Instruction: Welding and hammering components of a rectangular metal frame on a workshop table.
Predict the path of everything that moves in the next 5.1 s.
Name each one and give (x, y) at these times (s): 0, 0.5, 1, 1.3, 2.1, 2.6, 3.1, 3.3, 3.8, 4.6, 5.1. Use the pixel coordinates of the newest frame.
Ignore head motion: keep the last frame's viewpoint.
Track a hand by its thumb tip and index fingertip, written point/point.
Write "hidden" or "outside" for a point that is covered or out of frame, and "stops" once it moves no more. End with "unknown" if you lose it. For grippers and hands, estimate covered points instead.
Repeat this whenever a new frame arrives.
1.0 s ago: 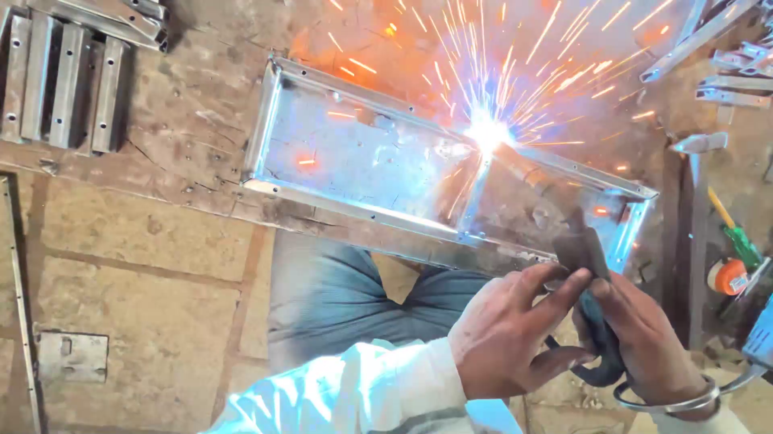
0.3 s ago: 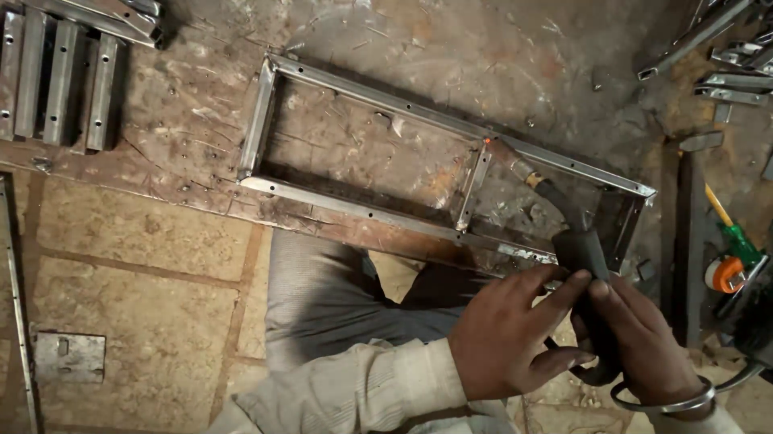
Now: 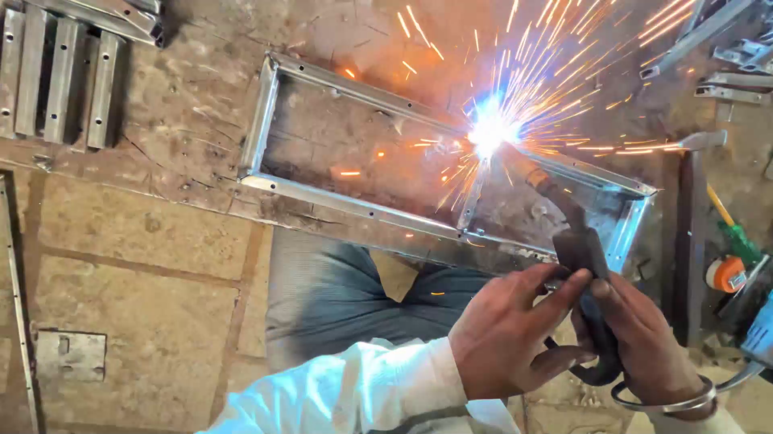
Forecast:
black MIG welding torch: (580, 247) (581, 250) (584, 253) (586, 257) (582, 286) (576, 254) (573, 254) (572, 254) (574, 257) (584, 297) (578, 293)
left hand: (583, 361)/(574, 278) (586, 365)/(577, 280) (585, 365)/(580, 277) (587, 369)/(585, 281) (571, 390)/(574, 306) (580, 368)/(570, 278) (578, 367)/(570, 275) (579, 367)/(568, 273) (580, 367)/(568, 279) (553, 408)/(581, 327) (551, 403)/(573, 324)
right hand: (600, 286)/(570, 287) (604, 288)/(577, 286) (602, 288)/(575, 288) (605, 294)/(578, 296) (594, 324)/(572, 328) (589, 290)/(566, 290) (591, 288)/(565, 289) (590, 288)/(563, 288) (590, 287)/(561, 293) (614, 332)/(589, 322) (609, 333)/(591, 321)

